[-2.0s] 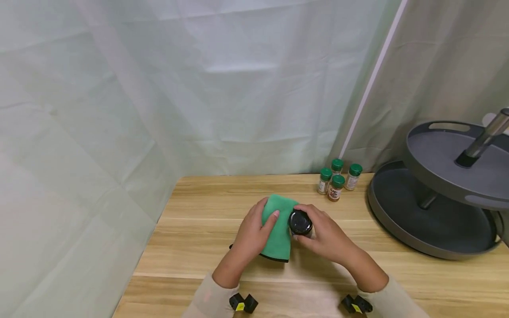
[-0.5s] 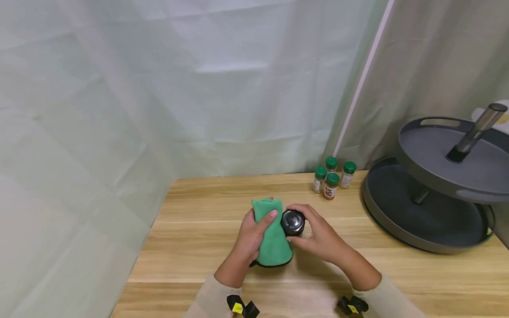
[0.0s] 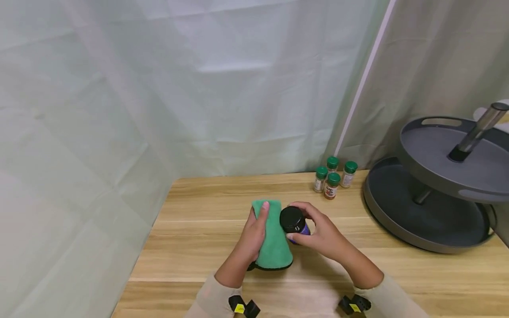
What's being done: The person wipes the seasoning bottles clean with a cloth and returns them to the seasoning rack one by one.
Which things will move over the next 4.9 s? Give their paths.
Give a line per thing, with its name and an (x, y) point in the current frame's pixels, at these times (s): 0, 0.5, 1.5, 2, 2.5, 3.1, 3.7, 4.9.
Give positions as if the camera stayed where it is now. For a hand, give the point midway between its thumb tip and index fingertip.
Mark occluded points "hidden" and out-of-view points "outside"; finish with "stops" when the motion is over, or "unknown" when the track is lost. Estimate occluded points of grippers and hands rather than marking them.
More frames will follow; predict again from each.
left hand: (260, 204) (264, 200) (273, 205) (271, 204) (266, 202) (273, 206) (273, 206) (269, 204)
right hand: (281, 220) (283, 215) (281, 221) (277, 232) (278, 228) (285, 216) (280, 226) (284, 218)

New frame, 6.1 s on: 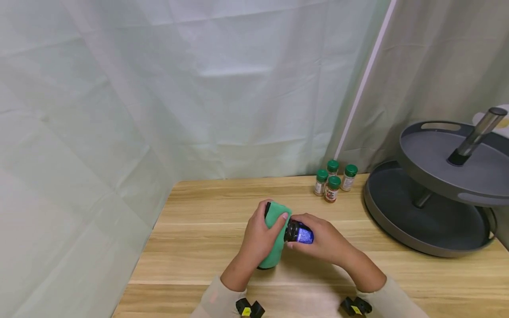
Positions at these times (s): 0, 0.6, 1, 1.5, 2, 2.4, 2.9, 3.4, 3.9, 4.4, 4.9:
green cleaning cloth: (275, 234) (273, 233) (279, 238) (281, 238) (289, 243) (283, 239) (282, 239) (287, 243) (281, 239) (287, 243) (286, 242)
dark jar with blue label: (298, 232) (299, 229) (298, 228) (301, 226) (304, 223) (302, 221) (301, 222) (305, 221) (300, 223) (306, 221) (304, 221)
left hand: (273, 208) (263, 204) (263, 206) (269, 207) (282, 214) (274, 210) (272, 209) (279, 213) (270, 209) (276, 212) (276, 211)
right hand: (279, 233) (282, 227) (288, 220) (293, 210) (296, 205) (294, 206) (293, 207) (295, 206) (293, 209) (295, 207) (299, 205)

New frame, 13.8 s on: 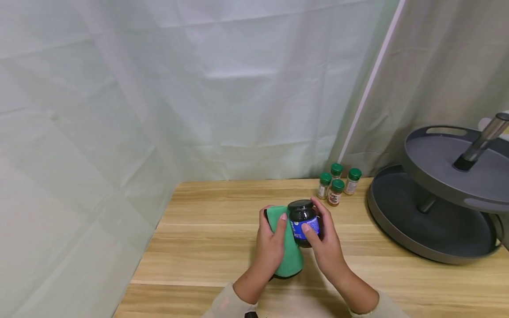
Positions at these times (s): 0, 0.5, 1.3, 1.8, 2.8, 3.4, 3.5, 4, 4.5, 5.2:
green cleaning cloth: (286, 242) (290, 246) (288, 244) (291, 245) (295, 250) (300, 258) (302, 260) (306, 265) (298, 255) (301, 257)
dark jar with blue label: (305, 223) (308, 222) (305, 225) (309, 222) (323, 215) (328, 213) (328, 213) (327, 214) (326, 217) (331, 213)
left hand: (275, 211) (279, 214) (276, 213) (280, 214) (286, 220) (294, 226) (296, 228) (301, 231) (288, 222) (301, 229)
right hand: (300, 212) (299, 212) (294, 214) (300, 208) (310, 205) (319, 201) (319, 202) (318, 203) (315, 205) (322, 201)

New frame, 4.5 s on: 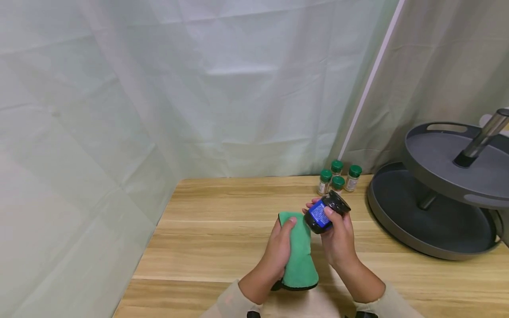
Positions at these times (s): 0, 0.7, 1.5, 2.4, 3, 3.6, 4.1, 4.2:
green cleaning cloth: (298, 251) (301, 253) (298, 251) (304, 257) (298, 254) (300, 256) (290, 243) (289, 242)
dark jar with blue label: (326, 213) (331, 210) (330, 212) (330, 211) (317, 224) (317, 223) (320, 218) (322, 216)
left hand: (288, 218) (301, 225) (290, 218) (299, 225) (290, 217) (291, 219) (277, 208) (275, 207)
right hand: (315, 202) (322, 198) (320, 200) (321, 199) (303, 218) (303, 217) (306, 212) (308, 210)

